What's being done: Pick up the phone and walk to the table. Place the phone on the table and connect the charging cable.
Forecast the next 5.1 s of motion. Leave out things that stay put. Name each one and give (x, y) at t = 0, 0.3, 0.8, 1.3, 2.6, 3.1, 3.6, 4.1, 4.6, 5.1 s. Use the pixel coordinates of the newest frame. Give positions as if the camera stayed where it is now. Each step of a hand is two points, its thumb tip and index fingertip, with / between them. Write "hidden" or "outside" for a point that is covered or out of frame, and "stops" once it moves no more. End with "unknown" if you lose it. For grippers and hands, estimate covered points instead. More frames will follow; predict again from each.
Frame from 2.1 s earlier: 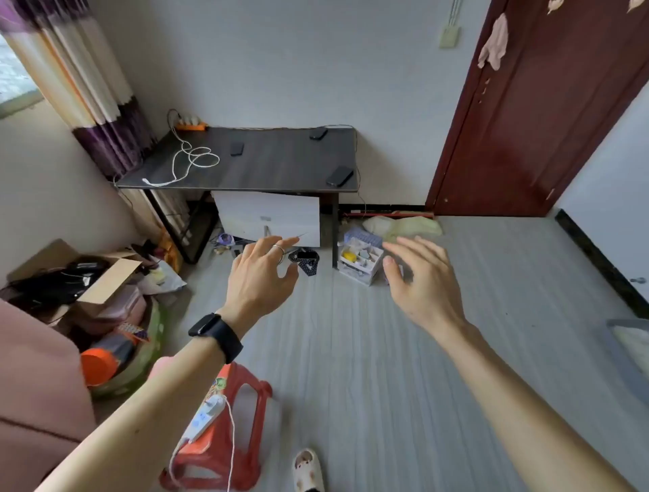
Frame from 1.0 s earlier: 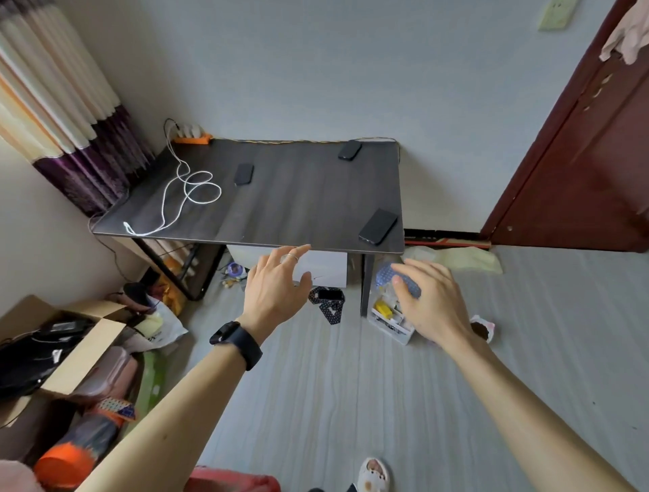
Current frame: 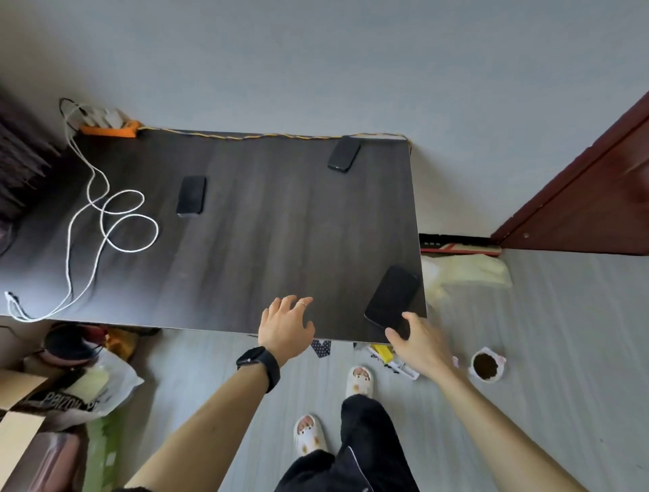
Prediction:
black smartphone: (392, 297) (392, 291) (384, 286) (359, 295) outside outside outside outside outside outside
dark multi-head charging cable: hidden hidden hidden outside outside outside outside outside outside (128, 217)
left hand: (310, 320)/(307, 295) (314, 319)/(311, 298) (319, 323)/(310, 300) (319, 290)/(318, 296) outside outside outside outside outside outside
right hand: (389, 329)/(404, 314) (374, 302)/(408, 291) (366, 304)/(405, 270) (364, 295)/(366, 284) (67, 314)/(66, 307) outside outside outside outside (121, 220)/(133, 224)

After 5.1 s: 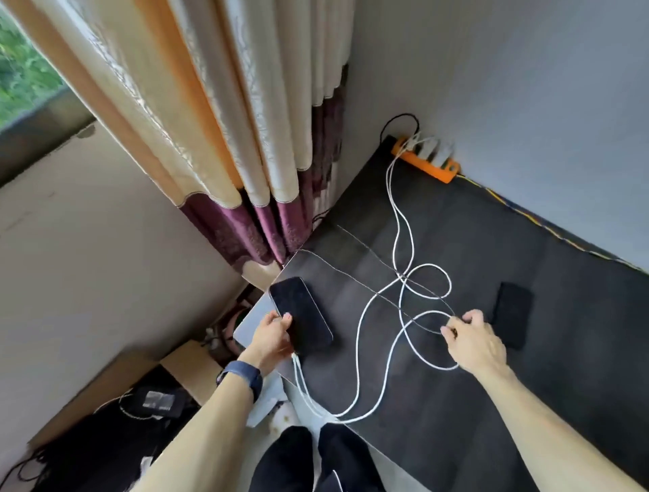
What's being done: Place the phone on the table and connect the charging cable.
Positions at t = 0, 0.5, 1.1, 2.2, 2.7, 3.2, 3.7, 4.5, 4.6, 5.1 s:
black smartphone: (301, 314) (333, 328) (331, 319) stops
dark multi-head charging cable: (441, 314) (449, 323) (448, 308) (484, 395) (477, 389) (480, 403) (474, 394) (480, 397) (484, 398) (492, 387)
left hand: (291, 317)/(290, 318) (331, 283)/(324, 294) (393, 295)/(392, 298) (333, 375)/(315, 377) (326, 373)/(316, 375) (364, 365)/(358, 363) (363, 352)/(354, 348) (364, 353)/(353, 346) (363, 351)/(355, 348) (338, 347)/(319, 341)
right hand: (445, 328)/(450, 332) (453, 322)/(452, 329) (408, 297)/(398, 294) (430, 412)/(428, 370) (349, 387)/(357, 389) (365, 400)/(363, 415) (367, 381)/(361, 396) (369, 380)/(378, 374) (373, 380)/(403, 354) (378, 378)/(375, 393)

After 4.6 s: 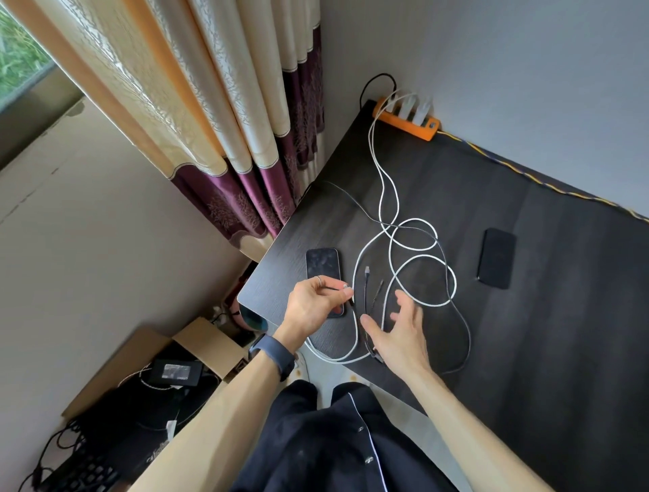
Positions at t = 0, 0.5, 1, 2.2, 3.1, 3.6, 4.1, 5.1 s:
black smartphone: (324, 271) (325, 280) (327, 279) (342, 287) (317, 272) (275, 265) (232, 266) (270, 276)
dark multi-head charging cable: (462, 320) (471, 315) (482, 315) (462, 315) (449, 317) (401, 292) (307, 276) (341, 250)
left hand: (351, 291)/(345, 291) (332, 297)/(315, 295) (343, 289)/(314, 289) (332, 299)/(334, 289) (309, 290)/(312, 273) (258, 274)/(277, 250) (208, 271)/(222, 242) (254, 274)/(259, 255)
right hand: (364, 318)/(391, 295) (369, 317)/(368, 331) (379, 316)/(374, 327) (368, 317)/(356, 316) (429, 327)/(455, 332) (410, 313)/(404, 295) (295, 280)/(290, 285) (296, 287)/(313, 279)

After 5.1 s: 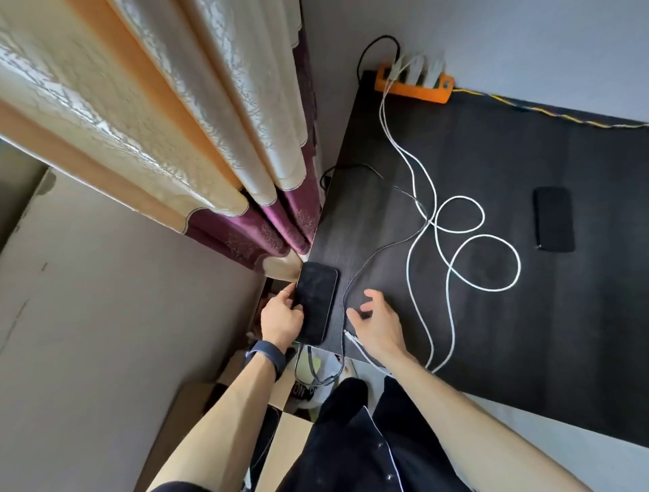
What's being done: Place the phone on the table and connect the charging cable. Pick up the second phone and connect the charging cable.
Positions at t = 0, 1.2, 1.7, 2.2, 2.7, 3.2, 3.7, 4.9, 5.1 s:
black smartphone: (314, 302) (319, 283) (325, 284) (323, 294) stops
black smartphone: (554, 218) (554, 218) (554, 218) (554, 218) (568, 213) (590, 235) (437, 328) (435, 367) (435, 367)
white charging cable: (412, 254) (439, 274) (448, 269) (445, 262) (445, 262) (445, 262) (445, 262) (446, 275) (445, 274)
white charging cable: (461, 246) (468, 267) (473, 267) (481, 266) stops
left hand: (298, 306)/(296, 283) (337, 307)/(327, 272) (353, 312)/(333, 277) (569, 263)/(549, 232) (581, 231)/(536, 220) (578, 243)/(565, 232) (427, 337)/(421, 325) (491, 312)/(486, 303) (493, 324)/(495, 320)
right hand: (350, 311)/(364, 295) (455, 350)/(460, 325) (482, 350)/(488, 327) (573, 311)/(575, 291) (591, 303)/(607, 274) (595, 303)/(605, 274) (505, 380)/(499, 360) (539, 348)/(531, 347) (517, 355)/(512, 358)

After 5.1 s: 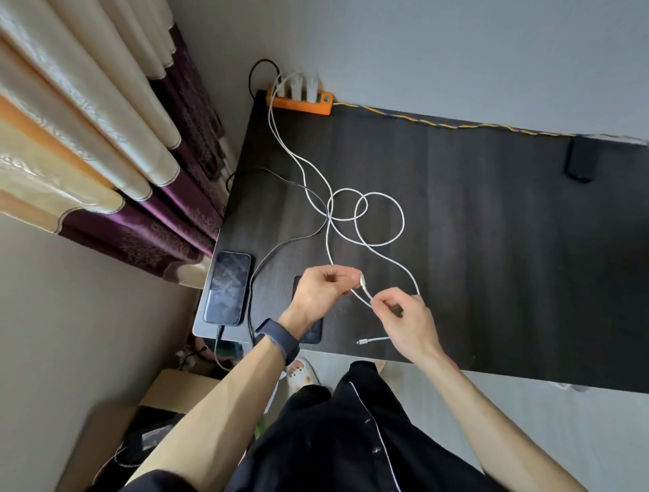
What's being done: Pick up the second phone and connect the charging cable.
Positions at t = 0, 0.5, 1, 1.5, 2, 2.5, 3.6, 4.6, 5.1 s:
black smartphone: (311, 327) (310, 303) (314, 305) (324, 287) (340, 280) (336, 276) (282, 296) (275, 286) (270, 291)
white charging cable: (329, 252) (341, 256) (344, 256) (338, 260) (333, 244) (333, 230) (325, 270) (309, 265) (303, 256)
left hand: (353, 280)/(357, 277) (317, 307)/(291, 300) (319, 313)/(295, 307) (315, 294)/(312, 286) (332, 287)/(334, 279) (329, 284)/(312, 264) (272, 300)/(263, 279) (283, 316)/(261, 291) (242, 311)/(230, 285)
right hand: (375, 303)/(372, 306) (376, 315)/(374, 324) (372, 323)/(371, 334) (368, 315)/(362, 323) (366, 307)/(355, 300) (365, 310)/(356, 319) (329, 325)/(337, 321) (300, 321)/(307, 313) (269, 319)/(284, 289)

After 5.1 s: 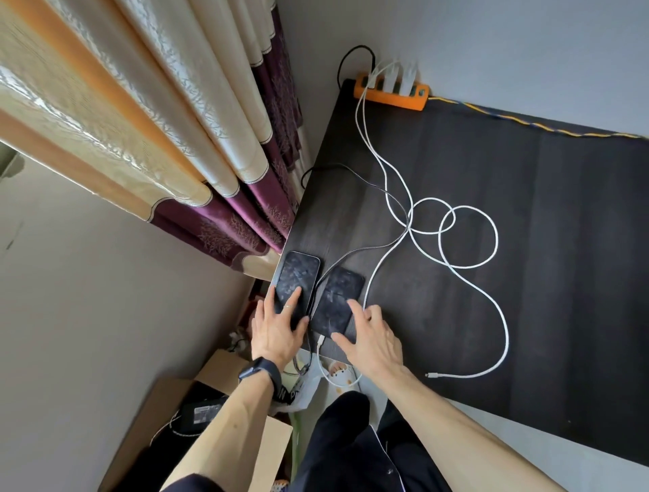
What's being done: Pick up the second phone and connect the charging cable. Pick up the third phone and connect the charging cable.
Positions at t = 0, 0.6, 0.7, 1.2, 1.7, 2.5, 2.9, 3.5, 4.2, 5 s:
black smartphone: (296, 284) (290, 285) (290, 284) (293, 287) (296, 290) (401, 356) hidden hidden hidden hidden
left hand: (305, 318)/(296, 288) (298, 316)/(285, 284) (300, 316)/(286, 284) (308, 317)/(291, 287) (310, 323)/(297, 296) outside outside outside outside outside
right hand: (334, 333)/(352, 302) (326, 336)/(327, 307) (330, 345)/(331, 315) (342, 352)/(341, 321) (366, 337)/(364, 312) outside outside outside outside outside

